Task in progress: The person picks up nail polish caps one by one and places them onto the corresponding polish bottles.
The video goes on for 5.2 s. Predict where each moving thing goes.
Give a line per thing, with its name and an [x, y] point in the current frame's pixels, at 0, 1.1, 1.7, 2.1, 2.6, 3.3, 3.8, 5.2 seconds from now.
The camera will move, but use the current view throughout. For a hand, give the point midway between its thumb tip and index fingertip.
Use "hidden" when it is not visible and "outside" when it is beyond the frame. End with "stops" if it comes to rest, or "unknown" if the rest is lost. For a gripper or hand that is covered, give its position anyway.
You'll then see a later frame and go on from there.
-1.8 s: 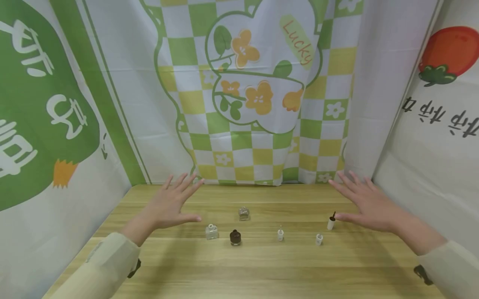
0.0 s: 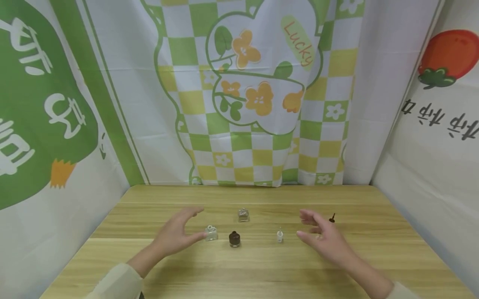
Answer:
clear glass bottle of white nail polish: [212, 234] [212, 234] [211, 233] [211, 234] [211, 233] [212, 233] [210, 229] [223, 223]
white nail polish cap with pale brush: [280, 237] [280, 237] [280, 236] [279, 236] [280, 236] [280, 235] [281, 231] [284, 220]
left hand: [200, 218] [204, 226] [205, 229] [206, 231] [205, 231] [205, 230] [204, 226] [219, 220]
right hand: [290, 219] [276, 231] [273, 232] [272, 234] [272, 234] [272, 233] [272, 230] [275, 219]

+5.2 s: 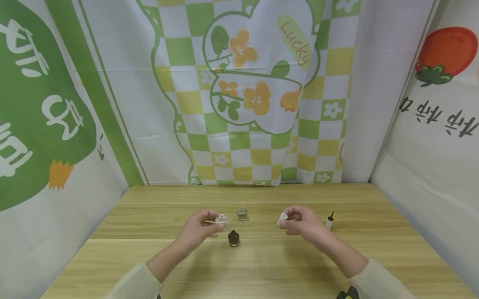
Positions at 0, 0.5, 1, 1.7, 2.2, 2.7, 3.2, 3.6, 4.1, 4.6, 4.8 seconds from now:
clear glass bottle of white nail polish: [222, 223] [237, 227] [249, 231] [255, 235] [258, 237] [259, 239] [261, 240] [262, 240] [264, 243] stops
white nail polish cap with pale brush: [282, 219] [286, 220] [288, 221] [287, 225] [287, 227] [285, 230] [284, 231] [284, 231] [281, 234] [276, 234] [275, 234]
left hand: [217, 220] [233, 224] [244, 229] [251, 232] [253, 234] [255, 236] [256, 237] [257, 237] [259, 239] stops
right hand: [273, 218] [276, 218] [278, 220] [275, 226] [274, 229] [272, 230] [272, 232] [271, 233] [268, 235] [264, 236] [263, 236]

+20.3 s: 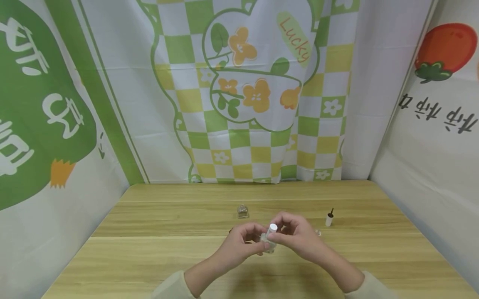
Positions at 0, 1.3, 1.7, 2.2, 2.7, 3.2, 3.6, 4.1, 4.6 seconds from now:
white nail polish cap with pale brush: [272, 230] [271, 229] [271, 229] [271, 230] [271, 230] [270, 229] [269, 229] [269, 227] [265, 223]
right hand: [262, 231] [261, 231] [261, 231] [260, 227] [259, 230] [259, 230] [259, 230] [259, 228] [255, 223]

